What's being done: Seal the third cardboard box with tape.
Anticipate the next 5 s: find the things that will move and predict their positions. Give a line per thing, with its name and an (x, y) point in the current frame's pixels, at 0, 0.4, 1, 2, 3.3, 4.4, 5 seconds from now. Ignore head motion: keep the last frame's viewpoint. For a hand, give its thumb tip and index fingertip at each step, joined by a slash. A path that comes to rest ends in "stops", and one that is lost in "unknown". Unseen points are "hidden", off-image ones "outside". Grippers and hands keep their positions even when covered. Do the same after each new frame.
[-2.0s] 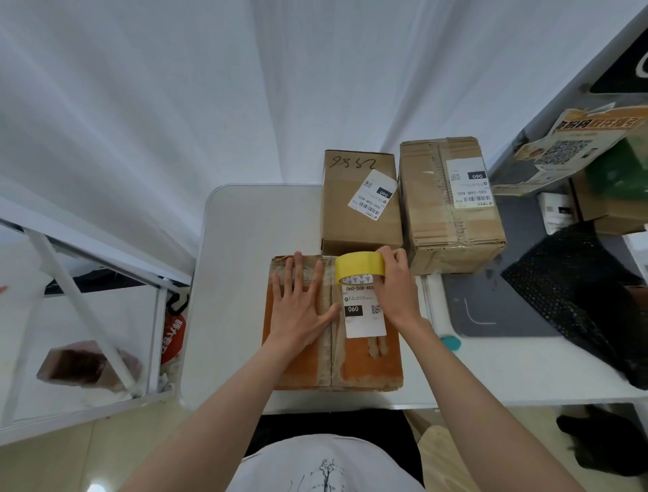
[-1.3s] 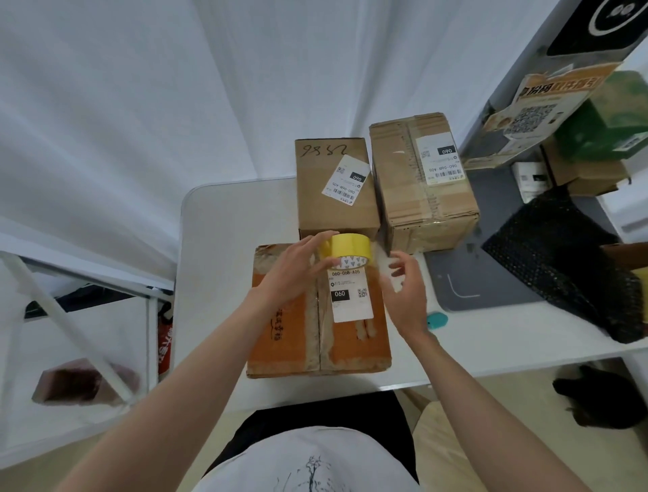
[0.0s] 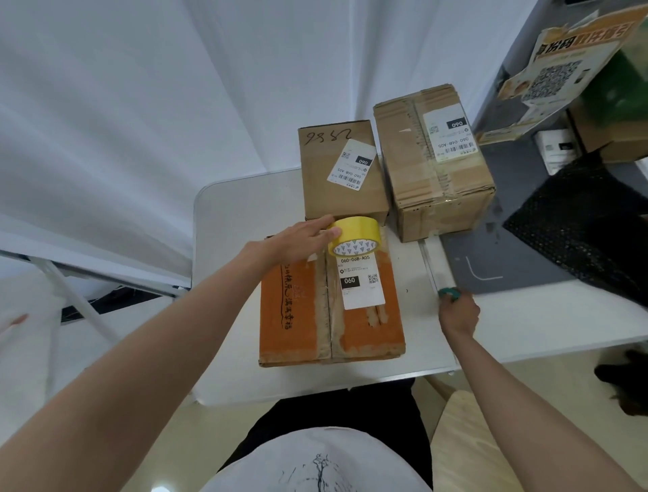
yellow tape roll: (354, 236) (356, 238) (355, 237) (353, 239) (351, 240) (364, 243) (366, 244)
small teal box cutter: (450, 294) (390, 268) (329, 269) (460, 294) (453, 302) stops
left hand: (340, 229)/(338, 230) (344, 229)/(343, 224) (346, 233)/(342, 237) (343, 231)/(340, 236) (323, 258)/(329, 250) (323, 262)/(328, 261) (324, 261)/(330, 262)
right hand: (450, 296)/(453, 293) (388, 270)/(389, 262) (323, 267)/(335, 265) (448, 295)/(462, 293) (362, 244)/(347, 227) (380, 244)/(377, 238) (378, 243)/(379, 239)

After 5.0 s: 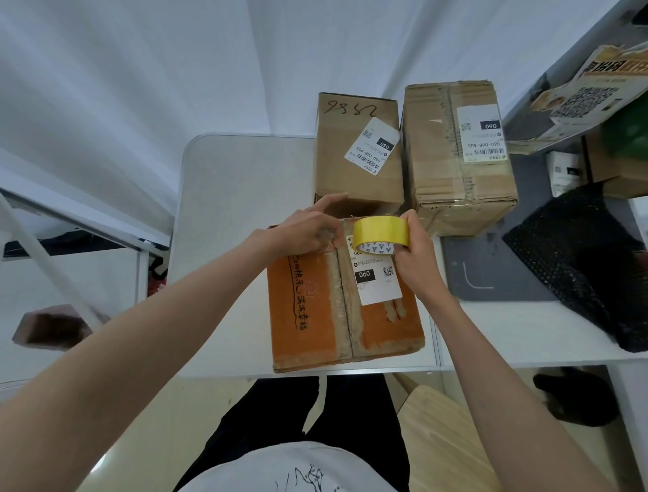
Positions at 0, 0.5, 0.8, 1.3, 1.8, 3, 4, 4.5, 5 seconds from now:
yellow tape roll: (381, 234) (383, 233) (381, 228) (368, 231) (386, 222) (470, 268) (482, 273) stops
left hand: (330, 245)/(337, 246) (335, 233)/(338, 223) (364, 208)/(359, 226) (345, 210)/(343, 207) (373, 200)/(374, 207) (455, 231)/(436, 235) (338, 224)/(315, 223) (316, 224)/(289, 212) (280, 216)/(279, 237)
right hand: (393, 236)/(397, 232) (397, 240)/(400, 234) (377, 245)/(396, 231) (370, 237)/(378, 247) (385, 224)/(378, 228) (477, 271)/(479, 274) (348, 227)/(347, 220) (350, 219)/(372, 212) (379, 205)/(371, 218)

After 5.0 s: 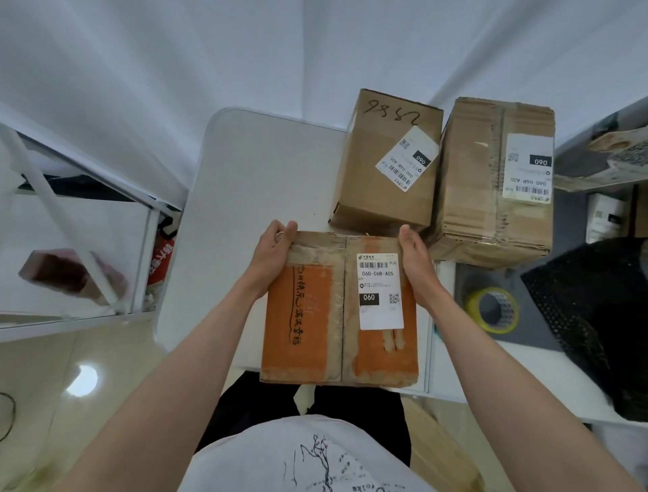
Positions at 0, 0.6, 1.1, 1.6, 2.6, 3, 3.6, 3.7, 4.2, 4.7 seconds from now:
orange cardboard box: (342, 309) (333, 303) (333, 303) (333, 303) (284, 280) (288, 289) (295, 301) (297, 300) (303, 301) (292, 300)
left hand: (297, 220)/(291, 240) (360, 250)/(363, 220) (356, 341)/(351, 290) (343, 377)/(364, 338) (389, 255)/(334, 177) (383, 218)/(342, 202) (330, 154)/(338, 184) (327, 154)/(335, 183) (235, 211)/(213, 229) (263, 242)/(230, 201)
right hand: (401, 226)/(390, 235) (369, 242)/(389, 242) (370, 241)/(390, 241) (370, 242)/(390, 240) (391, 249)/(366, 255) (390, 268)/(375, 266) (335, 214)/(349, 222) (337, 205)/(348, 222) (369, 207)/(362, 236) (361, 253)/(362, 236)

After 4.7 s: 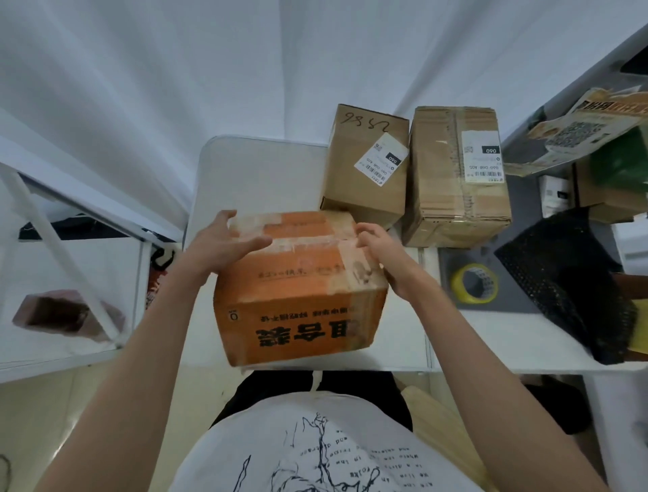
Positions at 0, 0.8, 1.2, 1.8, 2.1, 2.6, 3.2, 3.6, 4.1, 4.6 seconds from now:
orange cardboard box: (301, 287) (301, 286) (302, 285) (302, 300) (305, 302) (314, 255) (319, 260) (267, 255) (249, 299) (240, 218)
left hand: (271, 239)/(236, 209) (312, 222)/(302, 225) (305, 219)/(297, 222) (314, 244)/(299, 198) (324, 271)/(329, 218) (331, 282)/(345, 196) (333, 297)/(345, 201) (275, 310)/(298, 211) (285, 345)/(272, 283) (266, 273)/(268, 226)
right hand: (356, 238)/(354, 226) (329, 272)/(339, 240) (327, 216)/(337, 211) (337, 220)/(347, 229) (364, 249)/(371, 255) (346, 221)/(367, 191) (373, 174)/(366, 207) (346, 206)/(330, 240) (313, 258)/(298, 262) (298, 253)/(309, 232)

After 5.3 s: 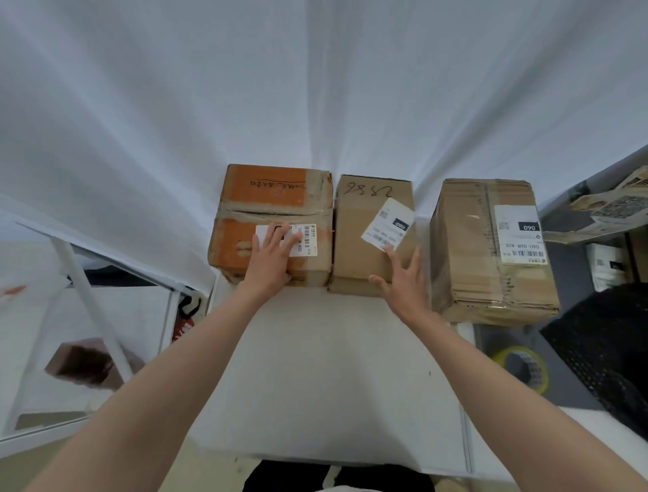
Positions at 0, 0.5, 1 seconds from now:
large taped brown box: (492, 250) (493, 250) (453, 250)
left hand: (282, 271)/(295, 233) (276, 266)/(291, 230) (300, 255)/(304, 224)
right hand: (370, 275)/(389, 246) (480, 253)/(526, 242) (453, 255)/(480, 233)

